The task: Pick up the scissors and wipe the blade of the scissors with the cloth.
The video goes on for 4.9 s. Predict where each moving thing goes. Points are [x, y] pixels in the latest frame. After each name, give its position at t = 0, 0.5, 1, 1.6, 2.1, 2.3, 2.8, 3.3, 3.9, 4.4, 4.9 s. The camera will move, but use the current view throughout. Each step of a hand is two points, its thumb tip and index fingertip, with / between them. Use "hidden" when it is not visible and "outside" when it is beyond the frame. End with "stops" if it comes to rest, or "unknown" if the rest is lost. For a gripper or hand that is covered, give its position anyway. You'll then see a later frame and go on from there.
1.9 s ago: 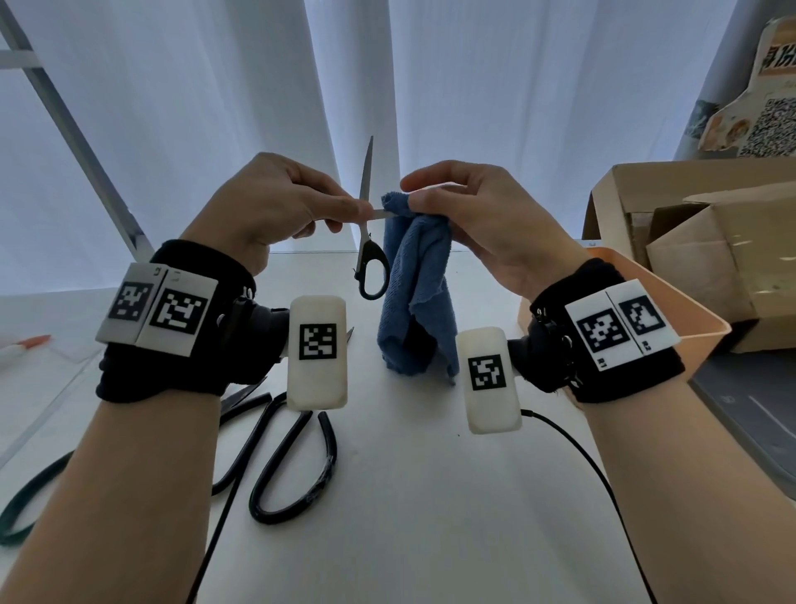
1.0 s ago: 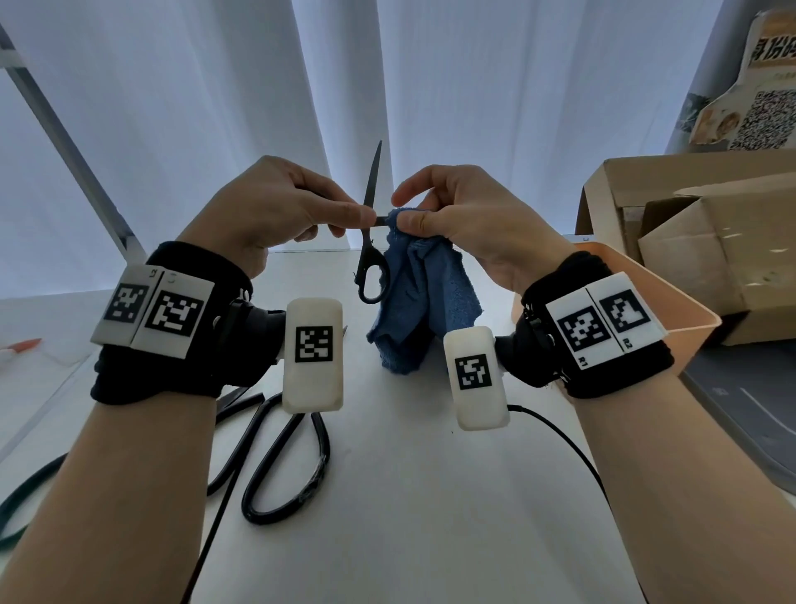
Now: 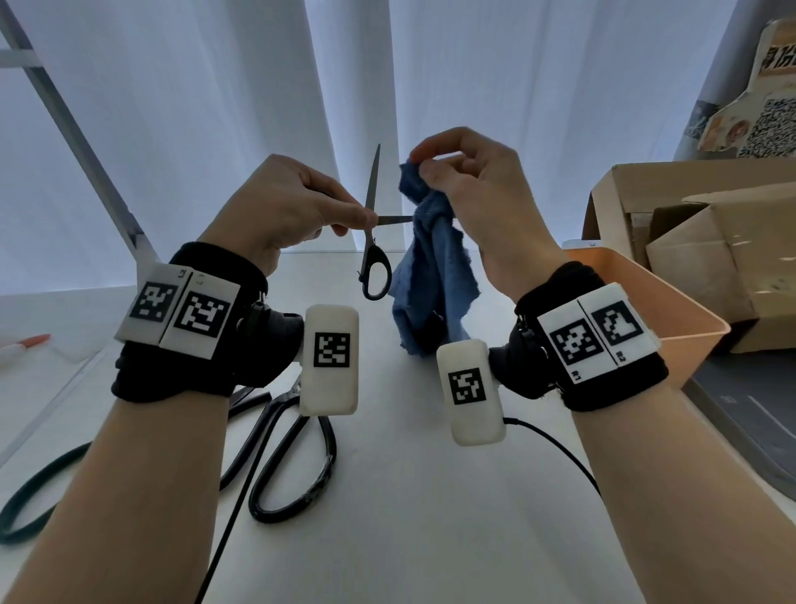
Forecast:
small black-handled scissors: [369, 222] [370, 225] [381, 225] [379, 199] [376, 204] [375, 207] [353, 187] [352, 188] [379, 199] stops
blue cloth: [434, 264] [416, 294] [420, 296] [407, 290] [405, 296] [409, 293] [413, 290] [420, 282] [412, 283] [416, 285] [416, 295]
left hand: [379, 210]/[367, 214] [376, 218]/[367, 220] [382, 221]/[378, 220] [382, 209]/[375, 195] [388, 212]/[378, 189] [378, 204]/[371, 184] [349, 186]/[344, 172] [351, 184]/[343, 163] [384, 201]/[370, 184] [388, 204]/[374, 188] [378, 203]/[374, 190]
right hand: [431, 167]/[415, 155] [389, 230]/[383, 216] [394, 229]/[391, 220] [396, 211]/[391, 203] [391, 215]/[392, 203] [402, 209]/[400, 196] [419, 201]/[410, 193] [450, 184]/[456, 173] [385, 212]/[399, 208] [385, 208]/[396, 217] [388, 217]/[392, 215]

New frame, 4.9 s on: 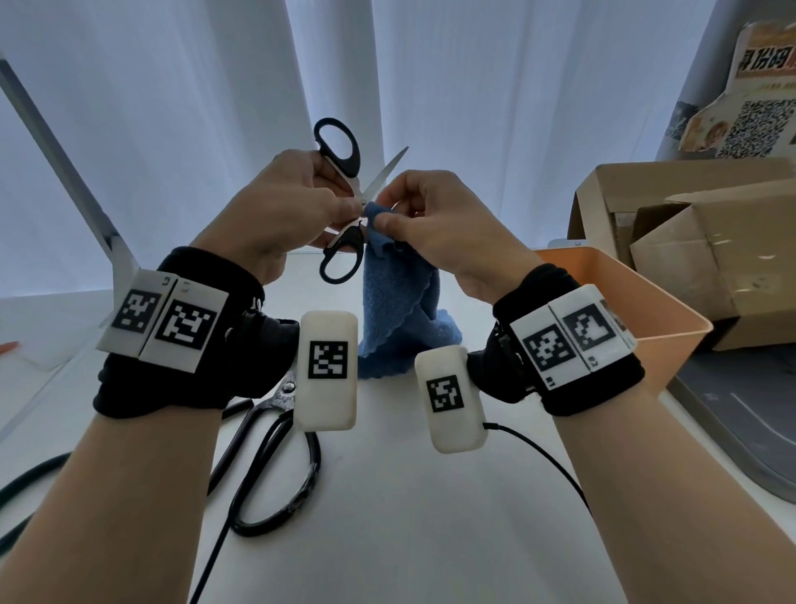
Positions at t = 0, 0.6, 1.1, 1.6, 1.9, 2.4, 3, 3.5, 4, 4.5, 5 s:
small black-handled scissors: [363, 202] [368, 197] [369, 195] [379, 198] [374, 194] [379, 195] [378, 204] [385, 197] [385, 194] [373, 200] [372, 190]
blue cloth: [402, 296] [409, 294] [410, 293] [414, 296] [410, 299] [418, 301] [413, 304] [418, 300] [422, 302] [410, 305] [418, 305]
left hand: [362, 203]/[358, 190] [364, 199]/[365, 187] [370, 201]/[366, 184] [375, 202]/[376, 180] [371, 199]/[370, 175] [375, 201]/[373, 178] [376, 208]/[374, 190] [377, 203]/[382, 185] [376, 201]/[381, 184] [368, 203]/[367, 187] [365, 195]/[365, 178]
right hand: [372, 218]/[377, 215] [375, 208]/[385, 209] [400, 221]/[384, 205] [371, 224]/[411, 219] [381, 216]/[390, 217] [379, 202]/[405, 198] [391, 218]/[402, 188] [397, 211]/[408, 178] [402, 212]/[408, 175] [389, 220]/[399, 184] [391, 210]/[407, 180]

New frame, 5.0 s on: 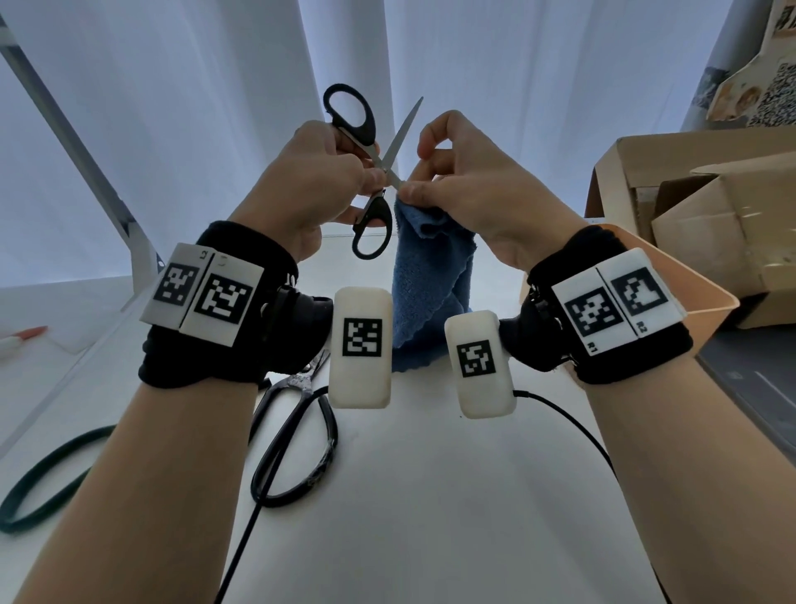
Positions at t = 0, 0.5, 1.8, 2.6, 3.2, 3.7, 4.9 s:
small black-handled scissors: [384, 168] [388, 169] [362, 166] [353, 164] [378, 179] [383, 169] [398, 177]
blue cloth: [432, 284] [431, 280] [415, 246] [420, 248] [406, 250] [412, 256] [421, 264]
left hand: [376, 173]/[376, 156] [381, 173]/[383, 155] [359, 171]/[361, 156] [350, 162]/[349, 148] [379, 182]/[374, 169] [383, 169]/[383, 153] [391, 182]/[392, 165]
right hand: [404, 188]/[419, 156] [409, 194]/[417, 160] [437, 182]/[426, 149] [424, 176]/[409, 168] [434, 154]/[435, 147] [394, 186]/[411, 171] [399, 185]/[411, 174]

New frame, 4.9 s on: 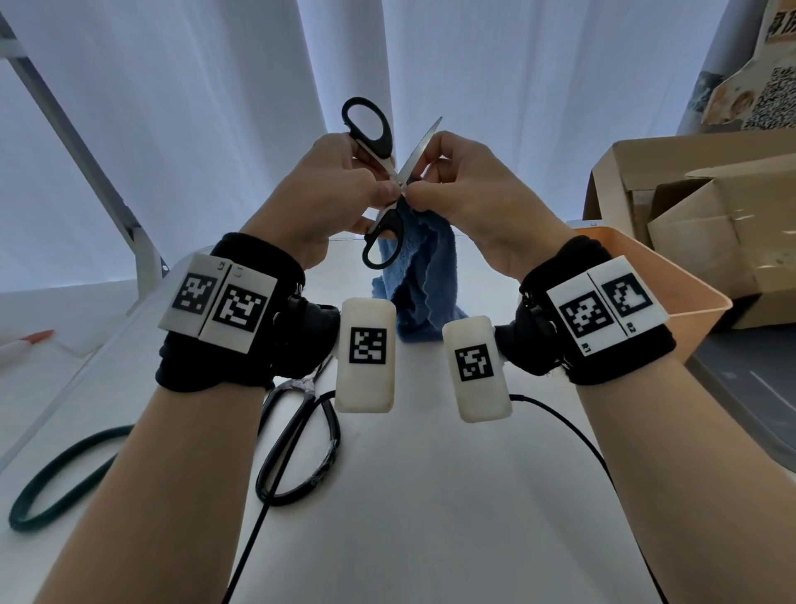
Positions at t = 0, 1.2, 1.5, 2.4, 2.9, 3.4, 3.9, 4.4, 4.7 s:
small black-handled scissors: [398, 183] [374, 163] [381, 167] [390, 168] [388, 169] [393, 160] [391, 151] [337, 139] [374, 156]
blue cloth: [420, 268] [413, 260] [412, 263] [417, 265] [419, 264] [419, 261] [421, 254] [439, 248] [417, 249]
left hand: [391, 188]/[392, 171] [371, 167]/[370, 157] [378, 172]/[378, 149] [388, 170]/[389, 151] [382, 175]/[387, 155] [400, 147]/[402, 146] [386, 140]/[395, 145] [331, 123]/[342, 126] [373, 141]/[379, 148]
right hand: [399, 191]/[411, 180] [397, 196]/[389, 183] [387, 200]/[407, 201] [394, 194]/[396, 195] [389, 186]/[404, 199] [399, 171]/[392, 193] [393, 169]/[395, 188] [462, 149]/[462, 164] [429, 163]/[421, 160]

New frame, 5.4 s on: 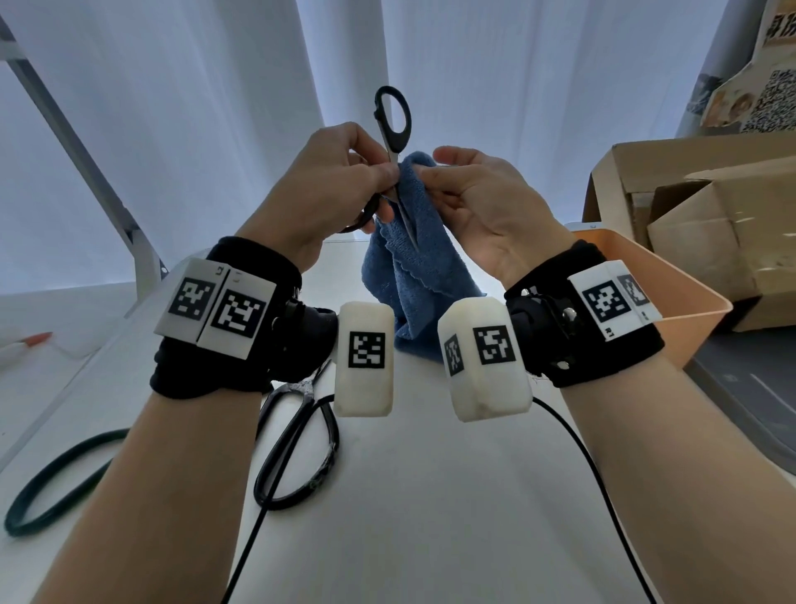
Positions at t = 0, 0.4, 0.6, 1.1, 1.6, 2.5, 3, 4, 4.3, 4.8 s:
small black-handled scissors: [394, 174] [402, 181] [397, 182] [397, 180] [400, 185] [392, 180] [384, 187] [372, 193] [372, 193] [386, 202]
left hand: [394, 168]/[387, 166] [399, 170]/[397, 171] [392, 170]/[391, 167] [392, 169]/[392, 166] [390, 180]/[400, 184] [385, 176]/[395, 179] [374, 178]/[386, 179] [366, 181]/[373, 183] [367, 181]/[372, 182] [381, 197]/[388, 194]
right hand: [415, 170]/[434, 153] [413, 167]/[427, 167] [415, 175]/[426, 162] [414, 175]/[421, 161] [416, 181]/[417, 165] [412, 176]/[418, 155] [419, 177]/[428, 154] [429, 153]/[411, 159] [420, 174]/[413, 165] [392, 217]/[402, 187]

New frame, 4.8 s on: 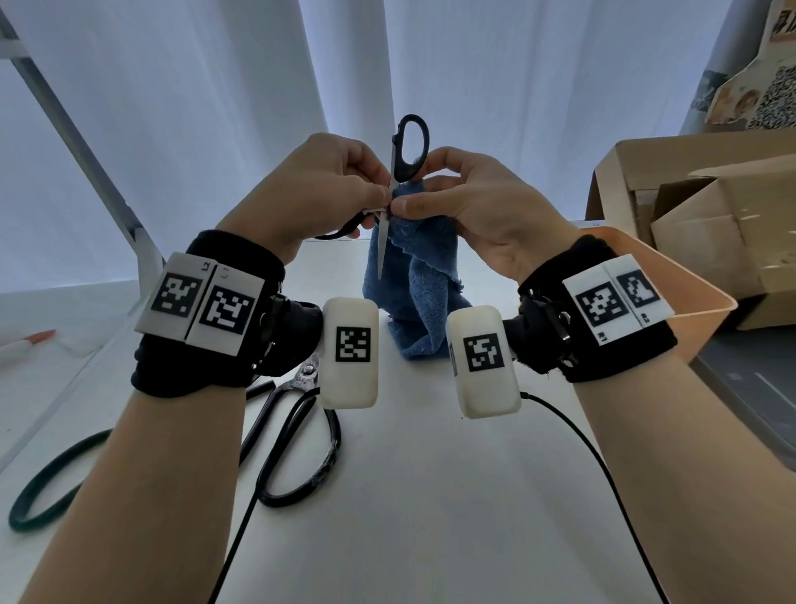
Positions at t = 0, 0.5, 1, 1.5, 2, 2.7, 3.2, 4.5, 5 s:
small black-handled scissors: [388, 199] [384, 202] [370, 194] [344, 173] [365, 159] [351, 151] [363, 158] [393, 175] [386, 154]
blue cloth: [417, 271] [418, 271] [425, 269] [446, 260] [405, 274] [426, 307] [406, 299] [413, 321] [413, 321]
left hand: [383, 194]/[389, 191] [375, 190]/[384, 191] [359, 182]/[368, 180] [336, 162]/[345, 160] [358, 148]/[366, 149] [340, 140]/[336, 112] [353, 150]/[317, 87] [391, 157]/[376, 170] [363, 91]/[383, 214]
right hand: [394, 215]/[404, 185] [394, 206]/[410, 184] [415, 184]/[430, 172] [456, 159]/[475, 149] [372, 203]/[398, 180] [398, 223]/[416, 224] [408, 127]/[394, 203] [408, 178]/[412, 177] [411, 138]/[403, 147]

